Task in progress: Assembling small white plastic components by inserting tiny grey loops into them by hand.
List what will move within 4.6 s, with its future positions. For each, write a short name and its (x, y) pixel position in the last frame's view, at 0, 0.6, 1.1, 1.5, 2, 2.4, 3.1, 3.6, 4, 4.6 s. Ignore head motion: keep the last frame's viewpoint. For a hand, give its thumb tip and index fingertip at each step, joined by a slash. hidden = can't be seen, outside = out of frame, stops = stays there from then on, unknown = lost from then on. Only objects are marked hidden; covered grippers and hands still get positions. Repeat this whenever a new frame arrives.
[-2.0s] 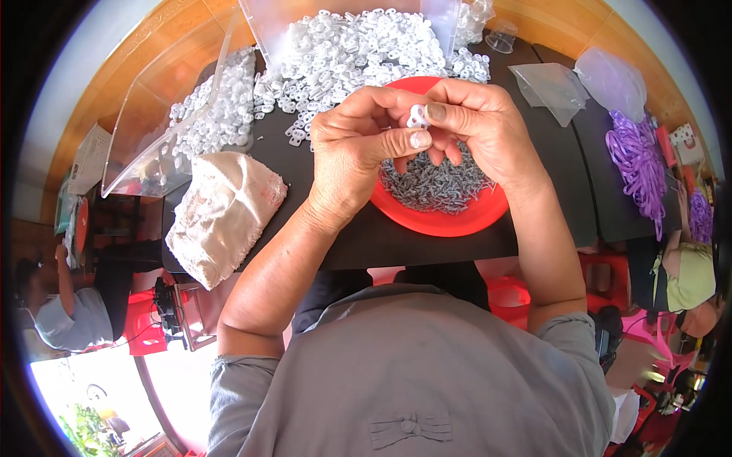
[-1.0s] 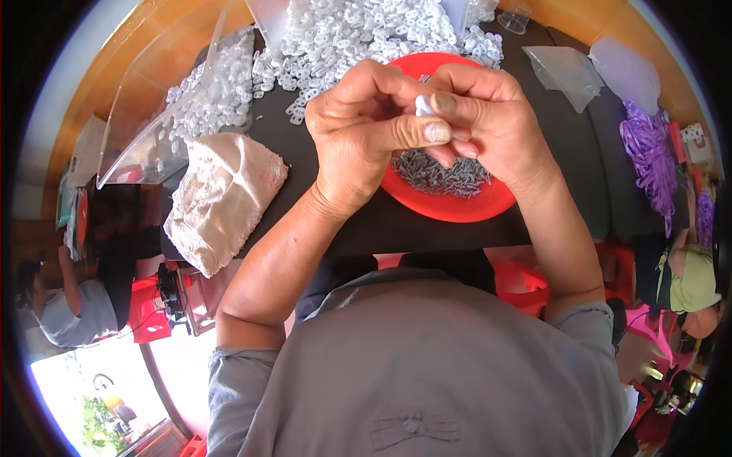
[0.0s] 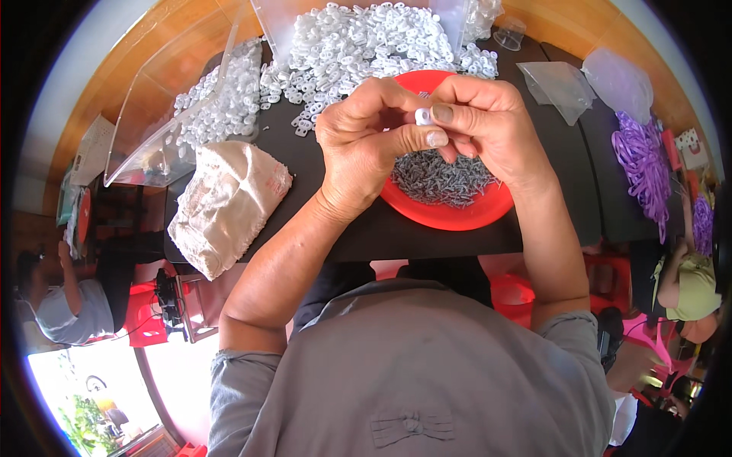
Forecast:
small white plastic frame piece: hidden (392, 109) (392, 109) (403, 104) (417, 98) (417, 98) (418, 99) (404, 93) (392, 89) (409, 104)
left hand: (437, 130)/(423, 116) (166, 37)/(158, 37) (373, 119)/(377, 114) (382, 122)/(386, 115) (403, 92)/(403, 96) (422, 100)/(425, 108) (417, 100)/(421, 111) (395, 77)/(406, 86) (389, 89)/(394, 96) (404, 97)/(407, 104)
right hand: (437, 104)/(434, 123) (450, 67)/(444, 76) (434, 90)/(436, 86) (433, 91)/(438, 90) (428, 100)/(430, 96) (432, 94)/(431, 99) (434, 95)/(429, 99) (436, 84)/(436, 88) (430, 131)/(430, 120) (442, 128)/(439, 120)

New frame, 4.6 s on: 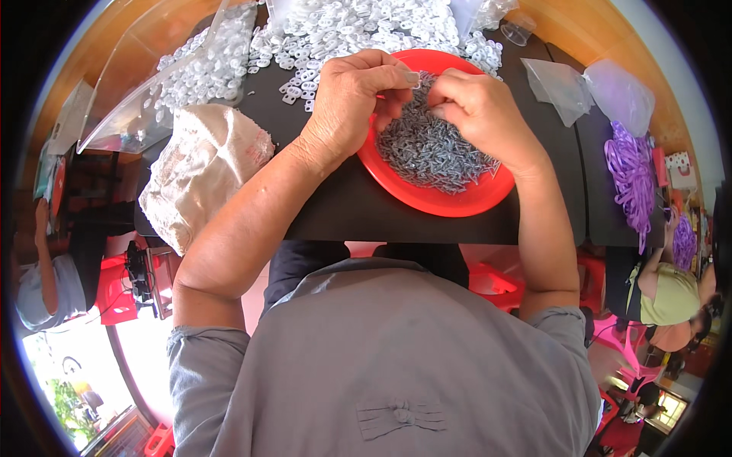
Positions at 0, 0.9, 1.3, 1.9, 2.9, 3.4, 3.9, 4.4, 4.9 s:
small white plastic frame piece: (414, 80) (427, 87) (430, 82) (423, 76) (430, 77) (428, 78) hidden hidden hidden
left hand: (407, 73)/(409, 81) (421, 84)/(422, 92) (421, 82)/(429, 90) (421, 79)/(421, 87) (427, 82)/(427, 90) (428, 83)/(426, 89) unknown
right hand: (440, 110)/(438, 102) (456, 81)/(449, 67) (444, 81)/(443, 66) (444, 79)/(435, 51) (451, 80)/(444, 66) (451, 81)/(446, 68) (450, 83)/(445, 70) (438, 88)/(429, 83) (450, 83)/(440, 76)

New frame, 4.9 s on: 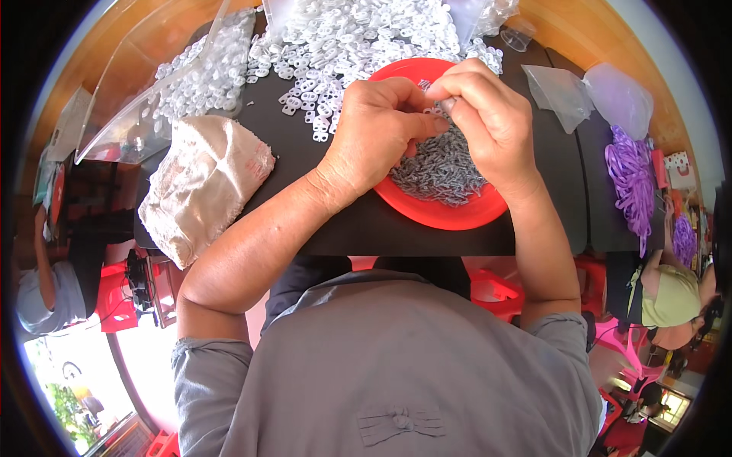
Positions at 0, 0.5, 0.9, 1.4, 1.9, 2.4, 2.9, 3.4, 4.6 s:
small white plastic frame piece: hidden (423, 86) (423, 87) (429, 89) (426, 88) (423, 86) (410, 65) hidden hidden
left hand: (442, 121)/(430, 121) (424, 88)/(418, 100) (421, 83)/(422, 96) (428, 90)/(426, 102) (424, 89)/(422, 101) (422, 89)/(419, 102) (405, 71)/(405, 80) (374, 55)/(376, 60) (375, 57)/(390, 61)
right hand: (454, 94)/(443, 88) (456, 93)/(443, 84) (455, 91)/(446, 79) (454, 90)/(449, 80) (442, 93)/(437, 85) (442, 87)/(444, 84) (438, 80)/(436, 80) (409, 81)/(410, 73) (383, 118)/(376, 110)

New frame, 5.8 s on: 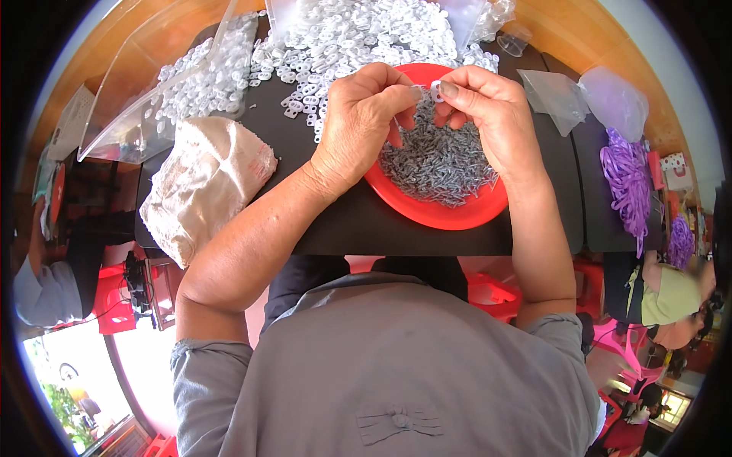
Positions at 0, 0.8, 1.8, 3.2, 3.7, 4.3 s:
small white plastic frame piece: (417, 90) (428, 96) (427, 101) (436, 99) (432, 109) (426, 120)
white plastic piece with round hole: (437, 90) (437, 92) (434, 93) (440, 89) (435, 101) (428, 115)
left hand: (414, 91)/(413, 98) (433, 101)/(428, 86) (439, 110)/(432, 85) (440, 108)/(429, 103) (446, 124)/(441, 95) (446, 136)/(432, 115)
right hand: (445, 86)/(435, 92) (449, 86)/(439, 98) (445, 91)/(433, 102) (450, 87)/(442, 98) (451, 91)/(442, 110) (443, 106)/(430, 128)

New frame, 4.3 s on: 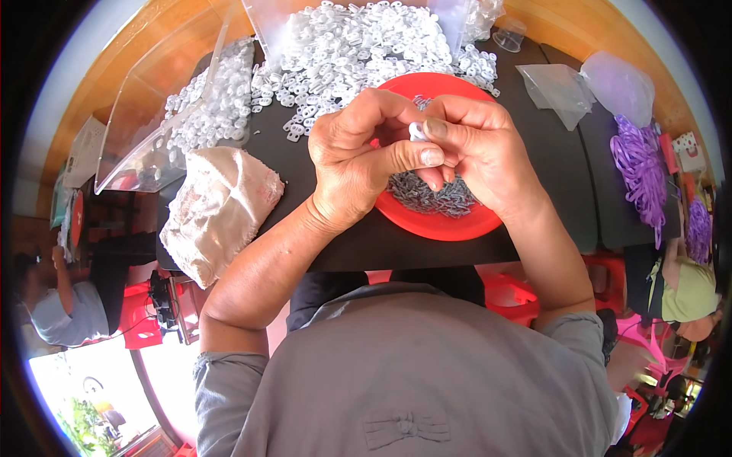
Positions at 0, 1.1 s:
small white plastic frame piece: (416, 134) (411, 104)
white plastic piece with round hole: (417, 129) (416, 99)
left hand: (437, 149)/(420, 129) (409, 106)/(410, 111)
right hand: (431, 118)/(422, 141) (424, 97)/(420, 105)

